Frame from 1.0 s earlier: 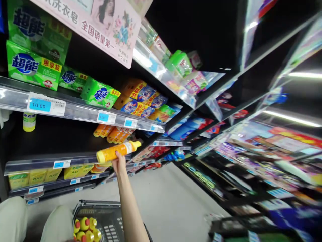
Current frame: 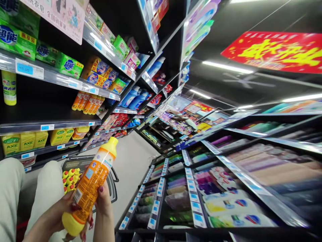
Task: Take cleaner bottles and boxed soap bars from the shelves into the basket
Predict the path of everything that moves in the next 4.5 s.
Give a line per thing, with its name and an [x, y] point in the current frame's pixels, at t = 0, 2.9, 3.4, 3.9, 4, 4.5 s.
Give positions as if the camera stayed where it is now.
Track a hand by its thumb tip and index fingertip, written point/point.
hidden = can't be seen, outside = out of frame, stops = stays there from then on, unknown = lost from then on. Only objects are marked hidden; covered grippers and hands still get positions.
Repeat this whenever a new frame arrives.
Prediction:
orange dish soap bottle with yellow cap: hidden hidden [91, 104] [93, 133] [91, 147] [92, 187]
right hand: [99, 186]/[86, 170] [93, 131]/[93, 131] [90, 103]/[92, 104] [94, 131]/[91, 132] [92, 148]/[89, 145] [94, 197]/[88, 175]

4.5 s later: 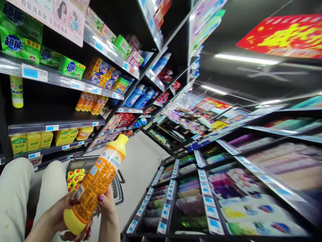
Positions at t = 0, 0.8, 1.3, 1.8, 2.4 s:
orange dish soap bottle with yellow cap: [96, 185] [104, 171] [103, 171] [115, 191] [107, 190]
left hand: [79, 203]/[89, 212] [90, 195]/[83, 176] [81, 187]/[80, 174] [100, 227]/[105, 201] [104, 224]/[104, 206]
right hand: [97, 195]/[92, 173] [126, 158]/[109, 146] [132, 149]/[113, 140] [150, 150]/[130, 155] [130, 145]/[118, 151]

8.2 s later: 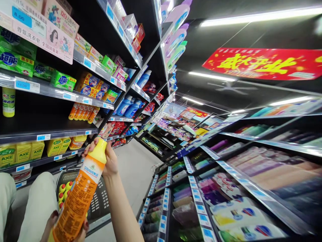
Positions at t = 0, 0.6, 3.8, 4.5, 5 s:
orange dish soap bottle with yellow cap: [80, 195] [82, 184] hidden hidden hidden
orange dish soap bottle with yellow cap: hidden hidden [78, 185] [89, 209] [88, 188]
right hand: [108, 139]/[95, 144] [99, 139]/[94, 142] [72, 208]/[75, 185] [119, 163]/[117, 169] [117, 155]/[116, 163]

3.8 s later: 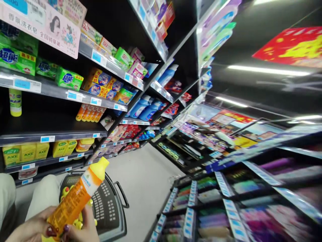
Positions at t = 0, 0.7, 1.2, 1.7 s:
orange dish soap bottle with yellow cap: [75, 200] outside [83, 215] [72, 218]
left hand: [51, 236]/[68, 221] outside [57, 226]/[59, 209] [40, 221]/[44, 226]
right hand: [65, 229]/[73, 197] [127, 195]/[123, 196] [125, 178]/[124, 186] [128, 193]/[120, 187]

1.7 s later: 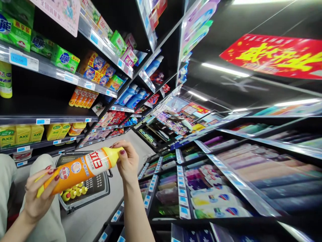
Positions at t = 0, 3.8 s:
left hand: [51, 178]/[58, 177] [84, 203]/[82, 186]
right hand: [120, 148]/[114, 148] [114, 150]/[98, 146]

